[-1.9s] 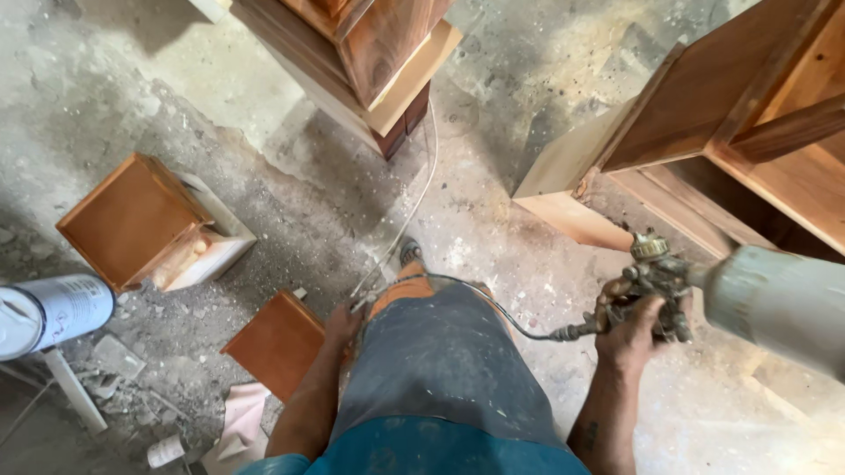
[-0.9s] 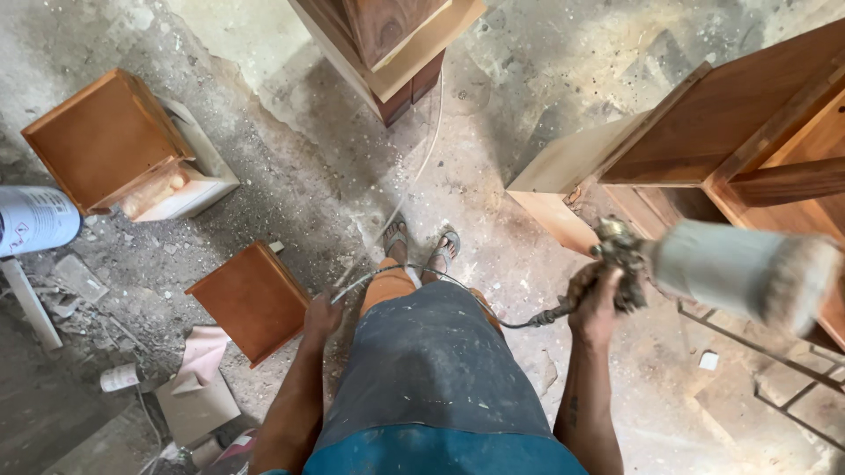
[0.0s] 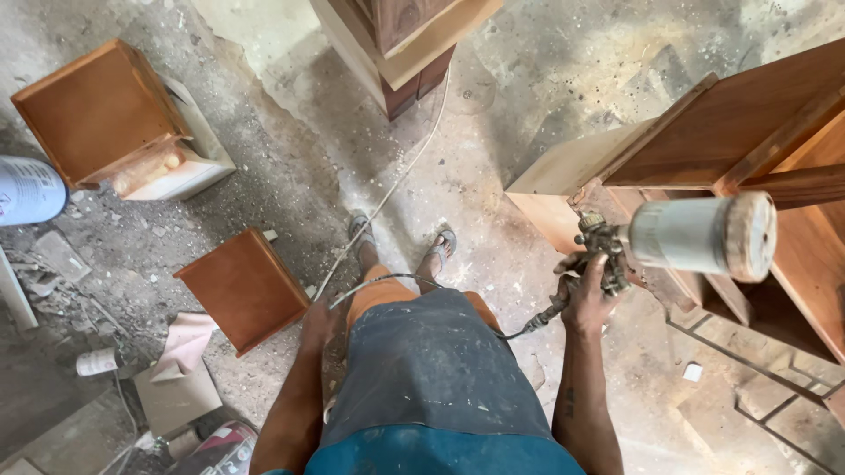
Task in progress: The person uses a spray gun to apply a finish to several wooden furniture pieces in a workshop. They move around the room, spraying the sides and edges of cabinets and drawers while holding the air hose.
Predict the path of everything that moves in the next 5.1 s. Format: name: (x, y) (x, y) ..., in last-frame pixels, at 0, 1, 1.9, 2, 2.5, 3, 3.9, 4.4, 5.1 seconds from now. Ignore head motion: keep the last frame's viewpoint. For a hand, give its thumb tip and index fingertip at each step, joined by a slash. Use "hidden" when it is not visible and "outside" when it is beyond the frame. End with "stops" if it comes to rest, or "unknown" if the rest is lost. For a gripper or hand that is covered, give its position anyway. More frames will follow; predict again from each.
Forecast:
spray gun with paint cup: (650, 240) (656, 316) (627, 364) (587, 315) (612, 349) (526, 255) (552, 288) (684, 284) (689, 227)
thin air hose: (351, 244) (318, 228) (308, 227) (309, 222) (302, 222) (287, 217) (322, 201) (362, 201) (394, 203)
left hand: (357, 280)/(341, 274) (310, 261)/(304, 247) (293, 251)/(288, 240) (292, 252)/(287, 242) (294, 249)/(289, 239) (289, 250)/(286, 240) (316, 239)/(312, 226) (354, 227)/(343, 223) (393, 229)/(380, 218)
right hand: (603, 242)/(587, 244) (598, 307)/(556, 294) (564, 346)/(521, 328) (539, 304)/(503, 312) (557, 341)/(511, 326) (483, 259)/(479, 248) (506, 289)/(508, 272) (625, 277)/(608, 262) (639, 232)/(629, 219)

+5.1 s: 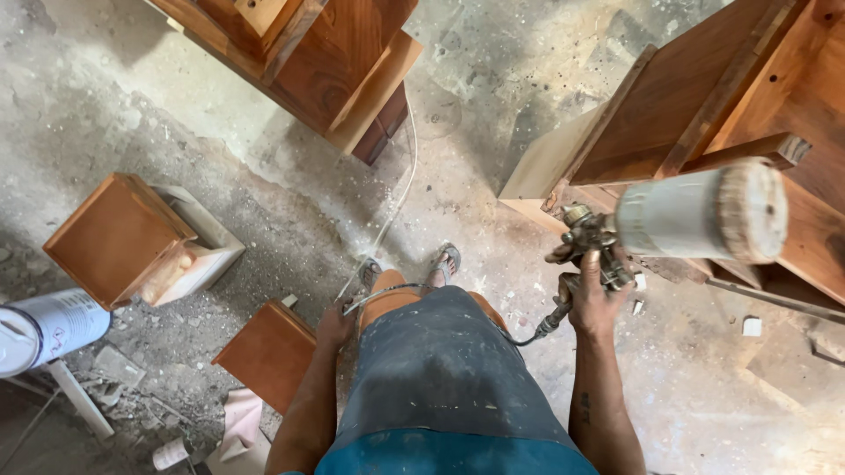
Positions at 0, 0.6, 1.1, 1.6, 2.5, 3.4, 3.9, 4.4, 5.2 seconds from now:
spray gun with paint cup: (639, 224) (589, 251) (647, 380) (532, 388) (522, 449) outside outside outside (534, 376)
thin air hose: (367, 261) (354, 271) (330, 277) (299, 239) (357, 275) (356, 282) (358, 277) (365, 277) (407, 205)
left hand: (371, 288)/(359, 278) (360, 292)/(349, 281) (325, 281)/(319, 273) (336, 267)/(326, 251) (371, 274)/(369, 253) (374, 286)/(370, 266) (379, 282)/(372, 267) (380, 278)/(376, 263) (411, 190)/(412, 174)
right hand: (591, 242)/(582, 228) (549, 263)/(545, 254) (578, 374)/(559, 315) (474, 348)/(491, 337) (488, 411)/(484, 409) outside outside outside (485, 352)/(489, 348)

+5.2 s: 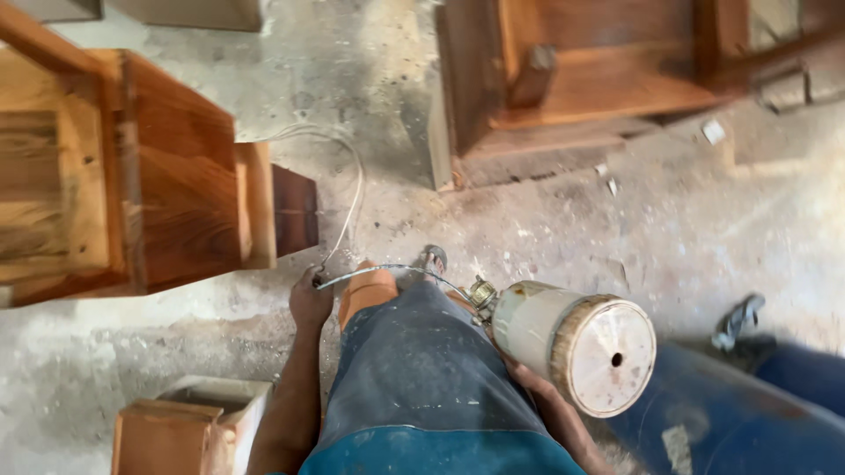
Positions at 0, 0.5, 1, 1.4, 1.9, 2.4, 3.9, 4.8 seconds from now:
spray gun with paint cup: (539, 330) (451, 92) outside outside outside outside outside outside
thin air hose: (341, 274) (285, 247) (339, 102) (301, 177) (189, 52) (82, 48) outside outside
left hand: (334, 262)/(326, 248) (295, 271)/(287, 271) (280, 247)/(277, 254) (308, 175)/(322, 188) (254, 73)/(274, 89) (168, 55)/(190, 63) outside outside
right hand: (488, 340)/(489, 334) (396, 140)/(397, 117) outside outside outside outside outside outside

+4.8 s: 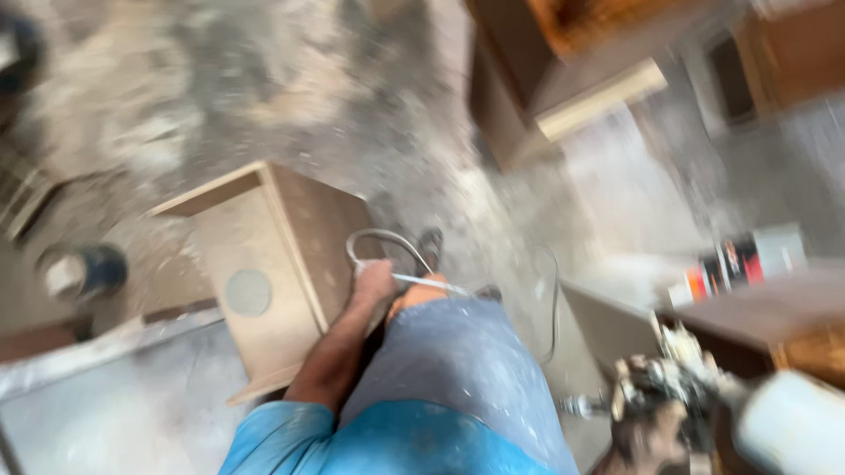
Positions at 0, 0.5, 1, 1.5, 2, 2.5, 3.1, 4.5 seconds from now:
spray gun with paint cup: (746, 402) (677, 403) (752, 459) (677, 352) (756, 451) (814, 474) (749, 361) (816, 379)
thin air hose: (409, 278) (413, 289) (411, 294) (410, 292) (411, 287) (415, 289) (416, 283) (428, 264)
left hand: (404, 268)/(402, 263) (399, 277)/(402, 269) (399, 280)/(404, 276) (400, 281)/(404, 274) (401, 277)/(403, 274) (404, 279)/(406, 272) (406, 270)/(408, 263) (420, 252)/(420, 244)
right hand: (690, 403)/(716, 354) (620, 393)/(615, 377) (679, 453)/(650, 409) (632, 355)/(615, 347) (680, 432)/(656, 397) (724, 458)/(683, 414) (686, 365)/(664, 361) (740, 377)/(723, 376)

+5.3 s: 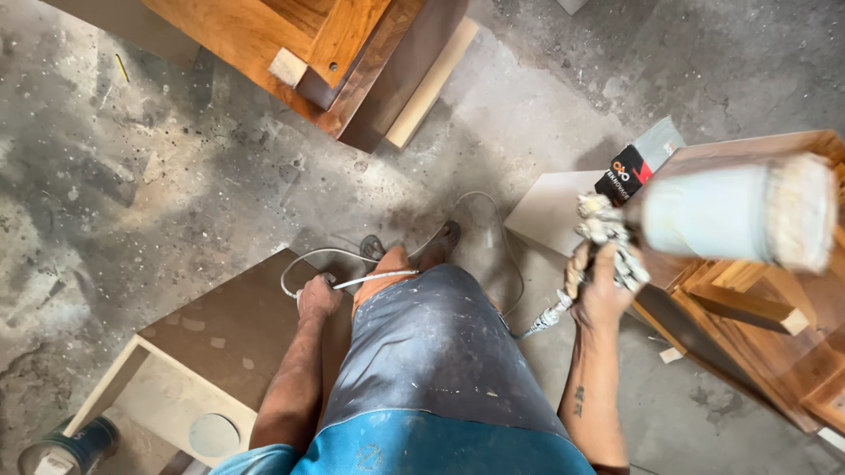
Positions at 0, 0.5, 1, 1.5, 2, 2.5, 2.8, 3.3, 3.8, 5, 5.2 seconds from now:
spray gun with paint cup: (665, 218) (649, 212) (734, 347) (555, 459) outside outside outside (780, 367) (824, 308) outside outside
thin air hose: (359, 280) (370, 270) (366, 253) (352, 242) (451, 264) (533, 248) (573, 198) (688, 60) (790, 30) (824, 26) (822, 28)
left hand: (347, 280)/(339, 267) (353, 272)/(352, 260) (348, 254)/(344, 245) (341, 233)/(340, 227) (460, 250)/(469, 241) (542, 217)/(566, 214) (584, 176)/(603, 173) (714, 42)/(722, 50) outside/(839, 15) outside/(822, 49) (841, 32)/(808, 55)
right hand: (611, 247)/(595, 242) (598, 230)/(584, 228) (657, 346)/(626, 310) (503, 400)/(519, 399) (503, 432)/(510, 436) (550, 448)/(568, 453) (588, 409)/(600, 414) (739, 277)/(732, 286) (813, 224)/(782, 239) outside outside

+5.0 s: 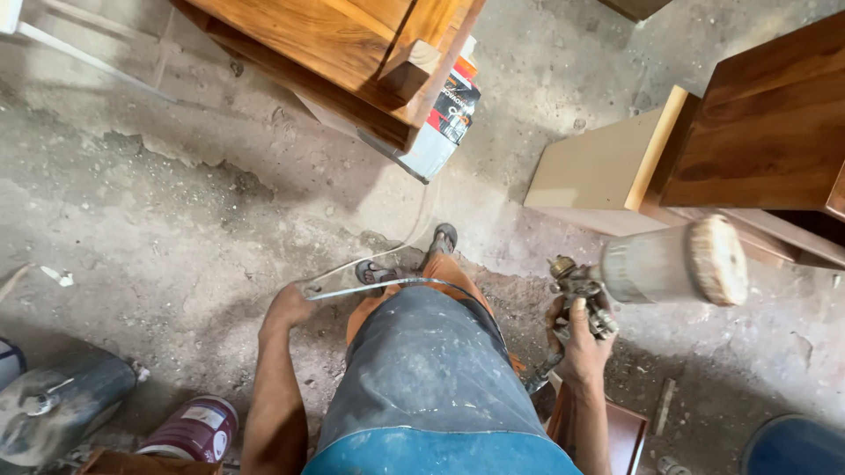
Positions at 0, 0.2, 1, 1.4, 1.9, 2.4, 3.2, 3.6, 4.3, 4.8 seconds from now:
spray gun with paint cup: (623, 272) (614, 269) (646, 350) (594, 324) (620, 352) (692, 405) (699, 359) (623, 256) (640, 221) (693, 224)
thin air hose: (350, 290) (351, 288) (351, 305) (341, 332) (340, 331) (347, 328) (355, 310) (356, 312) (364, 302) (375, 293)
left hand: (338, 292)/(332, 276) (339, 286)/(342, 268) (350, 306)/(343, 294) (341, 333)/(334, 319) (340, 332)/(334, 322) (349, 329)/(347, 326) (354, 316)/(349, 313) (355, 316)/(355, 307) (367, 305)/(363, 302) (378, 293)/(371, 291)
right hand: (579, 298)/(578, 282) (572, 300)/(568, 284) (599, 349)/(584, 337) (555, 340)/(548, 321) (569, 353)/(555, 342) (636, 405)/(596, 380) (639, 357)/(608, 314) (587, 267)/(572, 262) (602, 238)/(593, 236) (636, 232)/(617, 229)

